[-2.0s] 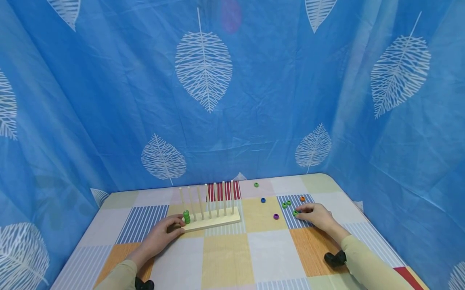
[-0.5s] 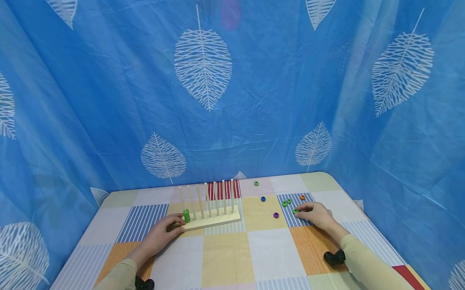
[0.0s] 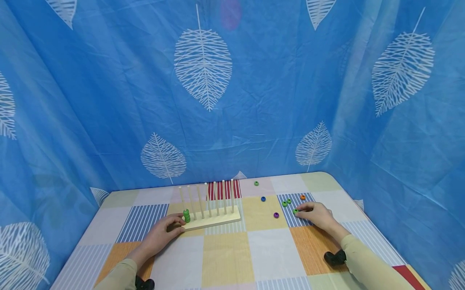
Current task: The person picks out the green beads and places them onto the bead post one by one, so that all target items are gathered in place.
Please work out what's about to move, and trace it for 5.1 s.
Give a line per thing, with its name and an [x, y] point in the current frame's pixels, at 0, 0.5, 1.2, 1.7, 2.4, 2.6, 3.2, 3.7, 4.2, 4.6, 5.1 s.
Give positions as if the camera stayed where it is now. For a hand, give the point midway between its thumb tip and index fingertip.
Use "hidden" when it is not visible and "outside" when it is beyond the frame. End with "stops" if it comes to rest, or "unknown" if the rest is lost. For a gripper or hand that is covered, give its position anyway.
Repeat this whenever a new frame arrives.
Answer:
green bead: [296, 212] [299, 206] [295, 198] [283, 193] [260, 181] [253, 178] [235, 173] [223, 173] [209, 173] [201, 174] [190, 176]
right hand: [299, 213] [301, 208] [297, 200] [286, 195] [262, 183] [255, 180] [237, 176] [224, 175] [211, 175] [201, 176] [192, 178]

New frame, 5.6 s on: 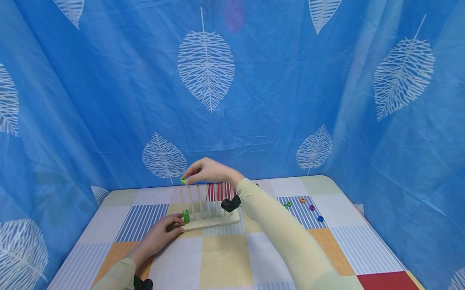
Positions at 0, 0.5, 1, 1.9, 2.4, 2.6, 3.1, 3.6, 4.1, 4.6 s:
green bead: [183, 181] [180, 183] [180, 185] [186, 208] stops
right hand: [185, 181] [182, 184] [181, 185] [181, 187] [190, 178] [197, 174] [220, 168] [244, 170] [267, 181] [284, 191]

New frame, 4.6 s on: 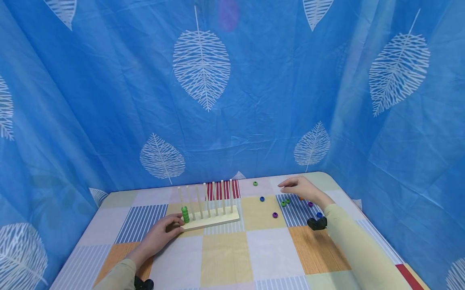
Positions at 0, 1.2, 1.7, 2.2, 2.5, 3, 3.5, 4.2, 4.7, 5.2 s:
green bead: [288, 201] [288, 201] [288, 201] [287, 201] [287, 201] [287, 200] [287, 201] [289, 196] [285, 188] [277, 183]
right hand: [282, 188] [289, 200] [289, 201] [289, 202] [289, 202] [289, 202] [289, 202] [290, 198] [287, 190] [280, 185]

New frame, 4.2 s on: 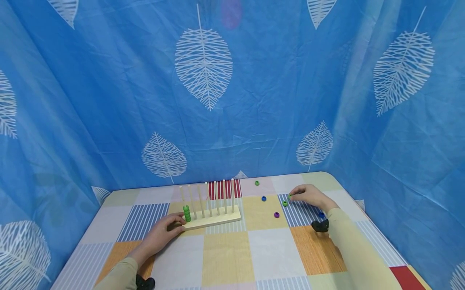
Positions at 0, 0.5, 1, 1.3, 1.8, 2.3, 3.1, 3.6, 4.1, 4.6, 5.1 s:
green bead: [291, 196] [287, 188] [279, 183] [272, 178] [258, 172] [242, 171] [216, 170] [204, 173] [190, 177] [181, 182] [179, 184]
right hand: [292, 198] [289, 190] [282, 185] [274, 179] [260, 173] [244, 172] [217, 173] [204, 175] [190, 179] [182, 182] [180, 185]

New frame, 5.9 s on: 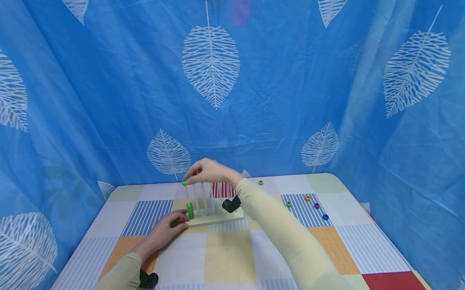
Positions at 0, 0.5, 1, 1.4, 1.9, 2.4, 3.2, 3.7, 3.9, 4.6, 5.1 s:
green bead: [184, 183] [184, 185] [189, 202] stops
right hand: [186, 182] [185, 185] [201, 174] [238, 170] [270, 181] [287, 197] [291, 204] stops

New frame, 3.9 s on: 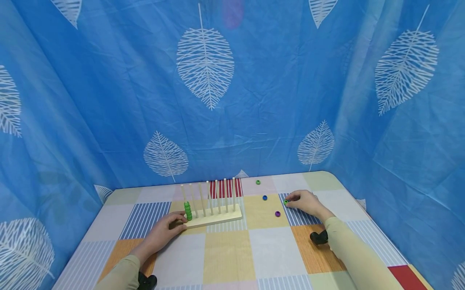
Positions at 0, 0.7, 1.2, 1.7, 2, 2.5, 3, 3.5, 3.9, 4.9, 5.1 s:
green bead: [287, 202] [286, 203] [286, 202] [278, 190] [269, 179] [246, 170] [220, 171] [202, 173] [191, 174] [183, 180] [183, 180]
right hand: [288, 203] [287, 205] [287, 204] [281, 191] [271, 180] [248, 172] [221, 173] [203, 175] [192, 176] [184, 181] [184, 181]

